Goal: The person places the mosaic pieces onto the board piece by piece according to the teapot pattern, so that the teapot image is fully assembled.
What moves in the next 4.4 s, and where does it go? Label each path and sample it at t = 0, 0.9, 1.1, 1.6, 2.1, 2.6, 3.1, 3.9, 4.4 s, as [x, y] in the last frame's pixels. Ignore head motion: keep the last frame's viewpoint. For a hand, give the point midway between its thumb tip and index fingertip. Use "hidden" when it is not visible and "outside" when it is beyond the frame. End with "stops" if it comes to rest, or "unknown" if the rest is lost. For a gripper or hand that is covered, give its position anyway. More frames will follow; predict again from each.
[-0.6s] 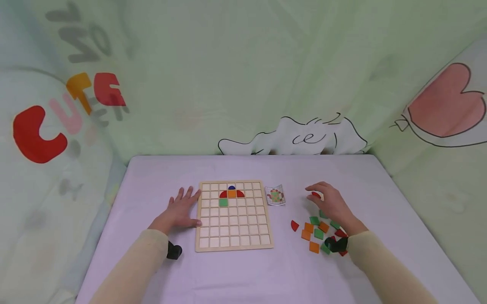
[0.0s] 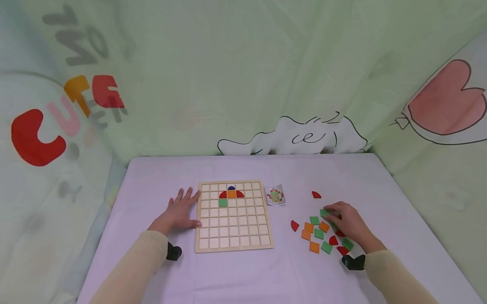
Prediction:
green square tile: [324, 213] [320, 208] [308, 201] [274, 195] [252, 197] [238, 202] [233, 203] stops
right hand: [334, 214] [331, 210] [320, 202] [287, 195] [263, 198] [250, 202] [245, 202] [245, 201] [257, 197]

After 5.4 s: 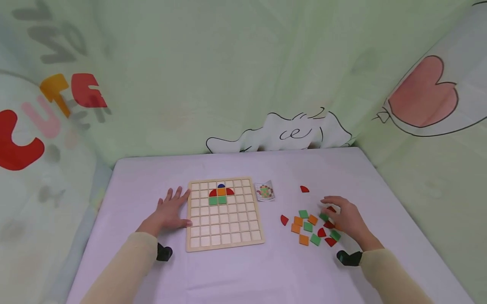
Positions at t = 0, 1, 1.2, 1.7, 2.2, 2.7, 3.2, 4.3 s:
green square tile: [324, 217] [322, 214] [322, 211] [293, 200] [253, 193] [234, 198] stops
right hand: [331, 206] [334, 216] [333, 213] [305, 200] [265, 194] [246, 198] stops

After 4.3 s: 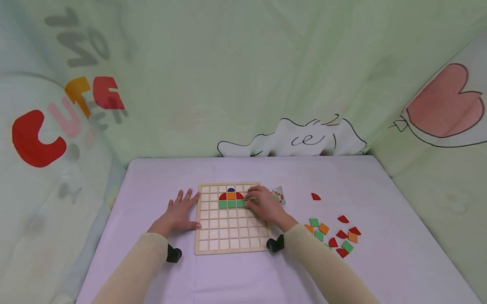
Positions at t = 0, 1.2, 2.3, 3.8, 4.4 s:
green square tile: [314, 222] [314, 222] [308, 215] [237, 211] [233, 212]
right hand: [257, 202] [324, 216] [320, 216] [249, 211] [246, 213]

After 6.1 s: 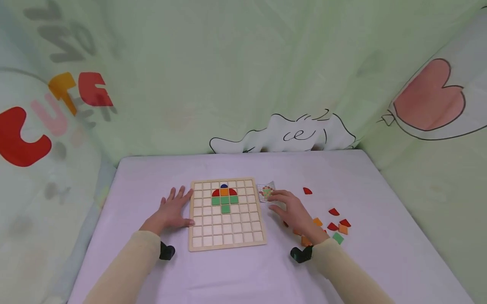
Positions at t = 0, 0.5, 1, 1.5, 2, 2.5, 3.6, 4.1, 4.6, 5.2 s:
orange square tile: [317, 222] [317, 222] [316, 222] [311, 217] [280, 209] [252, 204] [217, 209] stops
right hand: [280, 204] [325, 215] [329, 223] [323, 218] [293, 208] [265, 205] [231, 208] [230, 209] [229, 208] [244, 205]

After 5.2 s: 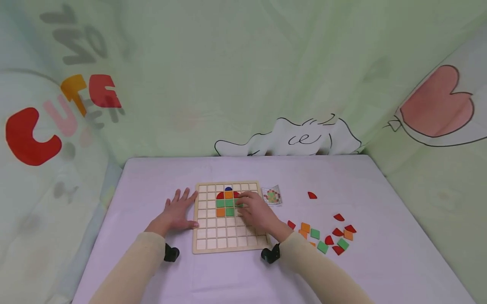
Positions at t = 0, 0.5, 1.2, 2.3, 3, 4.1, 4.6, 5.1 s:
orange square tile: [348, 235] [348, 235] [348, 234] [349, 230] [281, 208] [239, 210] stops
right hand: [249, 208] [305, 210] [358, 232] [360, 232] [293, 210] [251, 211] stops

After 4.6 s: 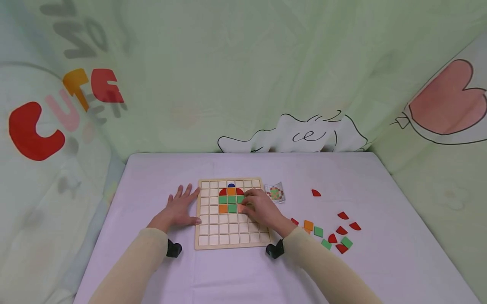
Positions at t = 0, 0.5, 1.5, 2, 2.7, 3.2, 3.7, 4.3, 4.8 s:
right hand: [253, 208] [253, 208] [246, 208] [261, 206] [324, 215] [322, 226] [322, 226] [328, 228] [335, 231]

